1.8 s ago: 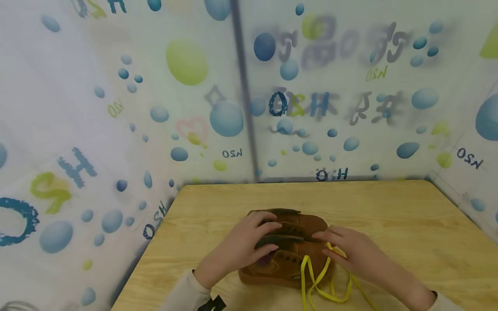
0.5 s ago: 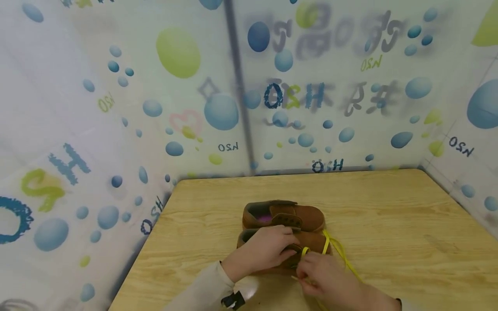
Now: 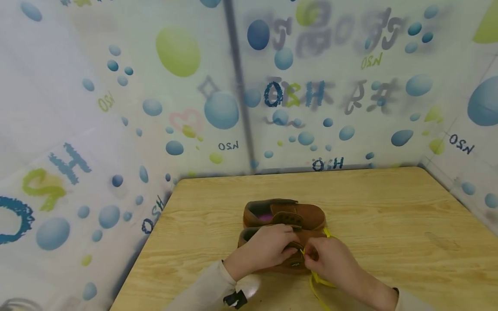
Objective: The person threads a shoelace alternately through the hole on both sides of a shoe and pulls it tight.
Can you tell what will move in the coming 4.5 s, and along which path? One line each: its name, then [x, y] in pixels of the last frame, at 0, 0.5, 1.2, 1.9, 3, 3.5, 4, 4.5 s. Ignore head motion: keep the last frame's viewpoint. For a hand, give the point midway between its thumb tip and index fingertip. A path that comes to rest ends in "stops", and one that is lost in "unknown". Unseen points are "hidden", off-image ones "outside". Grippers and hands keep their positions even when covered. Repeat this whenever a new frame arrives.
yellow shoelace: [317, 278] [316, 277] [309, 272] [310, 272] [308, 271] [308, 271] hidden hidden
left hand: [294, 249] [294, 251] [296, 246] [300, 244] [298, 249] [303, 243] unknown
right hand: [303, 259] [300, 254] [297, 253] [298, 255] [300, 256] [299, 256] [298, 251] [298, 245]

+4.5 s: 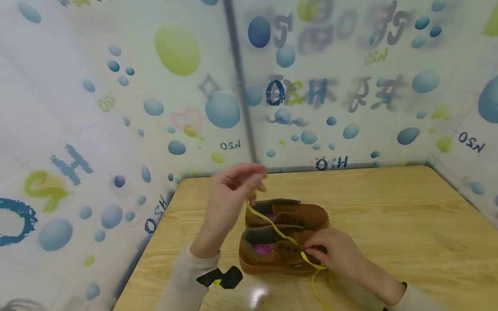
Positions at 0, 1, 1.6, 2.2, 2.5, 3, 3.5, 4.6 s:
yellow shoelace: hidden [306, 258] [306, 258] [306, 257] [306, 256] [305, 257] [293, 234] [298, 235]
right hand: [300, 247] [296, 225] [298, 231] [300, 235] [299, 235] [299, 235] [296, 230] [296, 229]

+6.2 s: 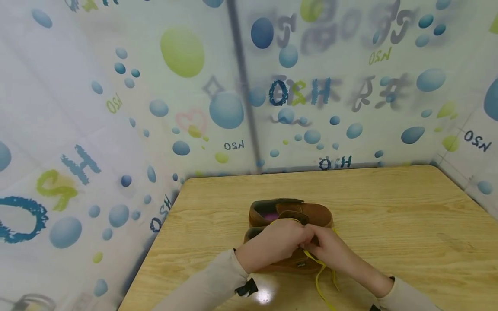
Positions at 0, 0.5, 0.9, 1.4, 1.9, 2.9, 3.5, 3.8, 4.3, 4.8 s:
yellow shoelace: [308, 253] [285, 220] [313, 258] [297, 240] [302, 241] [301, 238] [300, 237] [295, 239] stops
left hand: [296, 242] [299, 243] [301, 243] [291, 247] [298, 249] [283, 238] [280, 244] [271, 247] [277, 241] [242, 202]

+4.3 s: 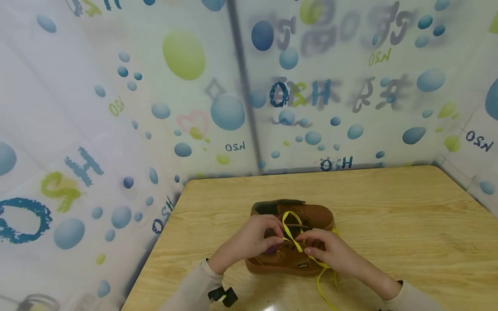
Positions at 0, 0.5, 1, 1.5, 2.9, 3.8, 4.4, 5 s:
yellow shoelace: [295, 238] [297, 238] [300, 237] [299, 237] [313, 229] [302, 235] stops
left hand: [278, 241] [243, 202] [275, 237] [254, 232] [292, 226] [288, 233] [286, 235] [289, 228]
right hand: [296, 246] [299, 248] [298, 247] [300, 245] [320, 205] [304, 214] [298, 218] [299, 218]

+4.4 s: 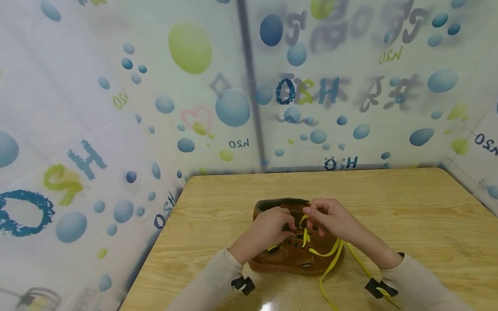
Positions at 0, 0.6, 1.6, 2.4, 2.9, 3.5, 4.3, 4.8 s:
left hand: [290, 235] [293, 227] [297, 232] [275, 214] [266, 240] [272, 229] [274, 239] [270, 239]
right hand: [304, 217] [304, 218] [296, 223] [303, 218] [303, 232] [302, 230] [302, 230] [302, 238]

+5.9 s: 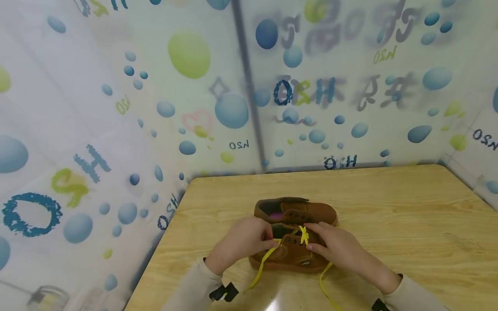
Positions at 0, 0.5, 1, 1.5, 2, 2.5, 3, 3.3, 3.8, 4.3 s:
left hand: [269, 245] [277, 221] [264, 200] [284, 230] [279, 243] [288, 244] [288, 233] [290, 244] [294, 241] [283, 237]

